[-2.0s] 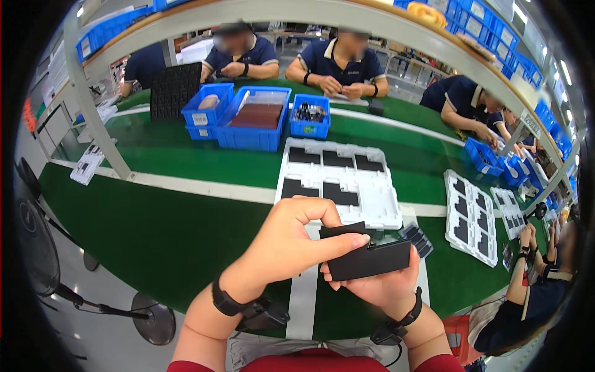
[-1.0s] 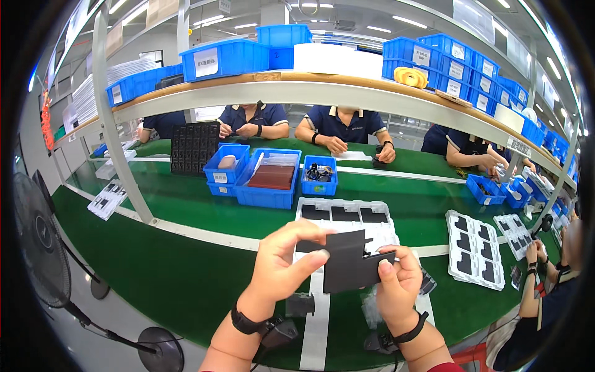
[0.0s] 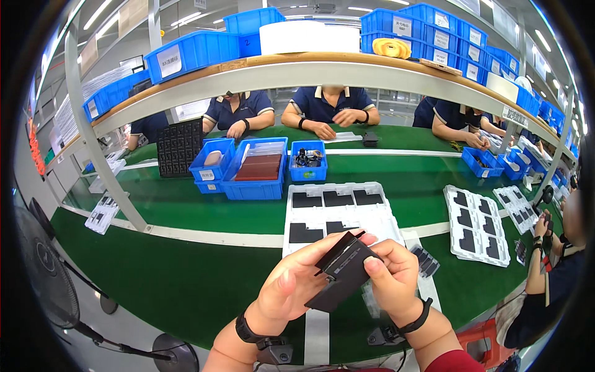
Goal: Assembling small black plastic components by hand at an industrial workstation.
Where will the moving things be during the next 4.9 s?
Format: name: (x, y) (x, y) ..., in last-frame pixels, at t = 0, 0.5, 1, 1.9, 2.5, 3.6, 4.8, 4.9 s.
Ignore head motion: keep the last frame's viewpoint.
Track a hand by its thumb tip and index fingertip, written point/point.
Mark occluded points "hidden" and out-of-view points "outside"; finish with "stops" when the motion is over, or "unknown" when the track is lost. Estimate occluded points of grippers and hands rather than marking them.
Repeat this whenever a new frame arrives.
black L-shaped battery: (342, 273) (336, 298) (346, 289) (346, 265) (352, 282) (361, 312) (352, 267) (350, 266)
left hand: (285, 273)/(357, 234) (250, 230)/(333, 264) (335, 363)/(356, 230) (366, 297)/(333, 223) (367, 329)/(366, 234) (342, 351)/(387, 268) (357, 304)/(345, 219) (343, 269)/(340, 223)
right hand: (367, 262)/(362, 256) (348, 271)/(337, 269) (365, 262)/(342, 264) (371, 266)/(376, 262) (387, 262)/(393, 260) (365, 315)/(368, 233) (363, 262)/(364, 252) (359, 264)/(363, 254)

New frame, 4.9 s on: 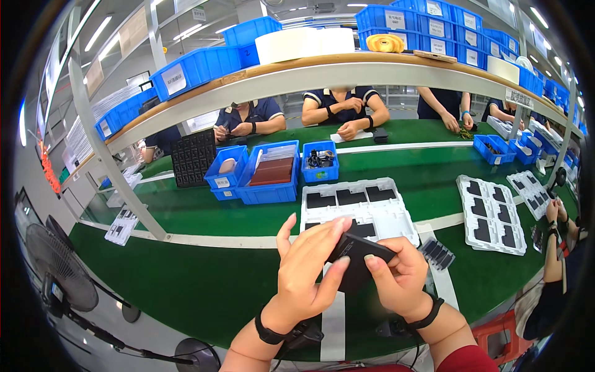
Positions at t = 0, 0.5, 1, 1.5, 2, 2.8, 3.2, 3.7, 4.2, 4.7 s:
black L-shaped battery: (358, 259) (366, 248) (359, 259) (352, 288) (332, 266) (333, 254) (316, 260) (377, 225) (392, 227) (390, 223)
left hand: (351, 263)/(344, 218) (352, 268)/(325, 230) (374, 292)/(346, 215) (338, 304)/(326, 225) (326, 261)/(324, 234) (330, 254)/(342, 232) (305, 238)/(318, 243) (283, 248)/(302, 258) (315, 289)/(306, 269) (310, 273)/(305, 245)
right hand: (367, 258)/(371, 248) (379, 248)/(381, 238) (371, 255)/(372, 246) (352, 265)/(333, 271) (362, 263)/(356, 253) (367, 251)/(357, 247) (332, 261)/(334, 263) (389, 222)/(391, 219) (399, 224)/(409, 216) (406, 224)/(415, 218)

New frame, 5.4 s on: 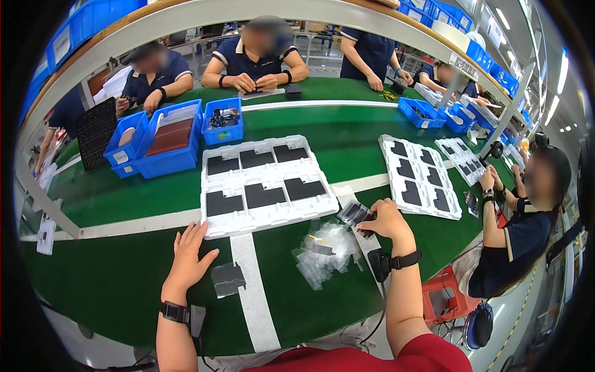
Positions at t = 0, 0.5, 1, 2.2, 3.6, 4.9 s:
clear film sheet with black adhesive strips: (228, 279) (228, 279) (228, 279) (265, 269) (248, 274) (250, 283)
left hand: (215, 254)/(205, 224) (209, 255)/(201, 225) (212, 273)/(204, 232) (267, 270)/(262, 243) (247, 273)/(227, 242) (256, 275)/(239, 242)
right hand: (361, 227)/(374, 211) (358, 224)/(370, 203) (357, 220)/(360, 206) (260, 255)/(268, 251) (318, 241)/(323, 227) (239, 162)/(243, 154)

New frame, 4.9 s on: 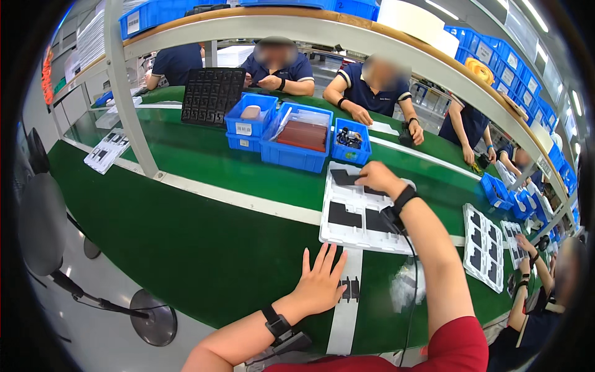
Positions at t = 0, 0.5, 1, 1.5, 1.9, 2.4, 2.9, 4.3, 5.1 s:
black L-shaped battery: (346, 178) (389, 274) (381, 287) (376, 289) (375, 288) (373, 291) (373, 293) (383, 293) (394, 290)
left hand: (344, 287)/(345, 254) (377, 274)/(377, 237) (356, 264)/(374, 267) (354, 269)/(375, 257) (352, 266)/(373, 256) (356, 266)/(378, 253) (361, 292)/(381, 281) (369, 290)/(380, 249) (371, 287)/(385, 263)
right hand: (358, 184)/(362, 179) (405, 269)/(395, 271) (394, 287)/(385, 290) (388, 291)/(379, 293) (388, 289)/(380, 292) (390, 289)/(382, 293) (389, 293)/(379, 297) (409, 293)/(387, 292) (435, 279)/(370, 286)

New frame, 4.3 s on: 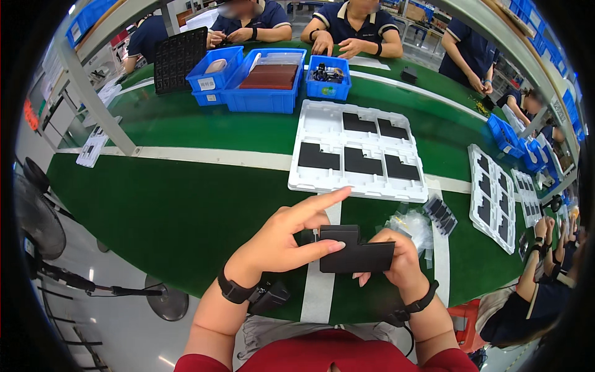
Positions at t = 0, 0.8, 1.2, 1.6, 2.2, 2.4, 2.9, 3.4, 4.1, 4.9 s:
black L-shaped battery: (351, 253) (372, 251) (361, 259) (355, 265) (354, 265) stops
clear film sheet with black adhesive strips: (310, 237) (310, 237) (319, 246) (315, 252) hidden hidden hidden hidden hidden (316, 251)
left hand: (337, 247)/(349, 194) (337, 244)/(358, 212) (316, 263)/(329, 235) (313, 270)/(326, 239) unknown
right hand: (392, 253)/(367, 250) (429, 235)/(348, 240) (363, 287)/(356, 253) (355, 292)/(349, 260) (355, 292)/(349, 260) (356, 291)/(349, 260) (356, 292)/(349, 260) (356, 291)/(348, 260) (355, 290)/(348, 260) (349, 287)/(346, 257)

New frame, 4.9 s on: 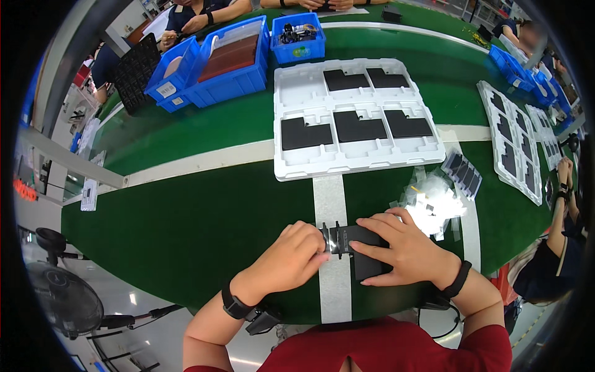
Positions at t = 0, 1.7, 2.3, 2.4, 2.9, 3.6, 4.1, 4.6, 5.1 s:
black L-shaped battery: (366, 250) (400, 260) (414, 223) (404, 216) (393, 248) (368, 267) (344, 305) (386, 300) (397, 236)
clear film sheet with black adhesive strips: (327, 240) (308, 324) (308, 324) (308, 324) (308, 324) hidden hidden hidden hidden
left hand: (328, 263)/(323, 251) (386, 231)/(332, 217) (375, 257)/(345, 229) (374, 288)/(308, 178) (390, 257)/(371, 148) (171, 233)/(423, 165) (144, 223)/(363, 282) outside/(456, 171) (415, 264)/(378, 126)
right hand: (369, 278)/(360, 246) (517, 232)/(393, 228) (489, 205)/(448, 183) (455, 186)/(420, 182) (468, 234)/(424, 202) (416, 217)/(400, 191) (387, 243)/(363, 221) (429, 231)/(398, 202) (419, 271)/(450, 250)

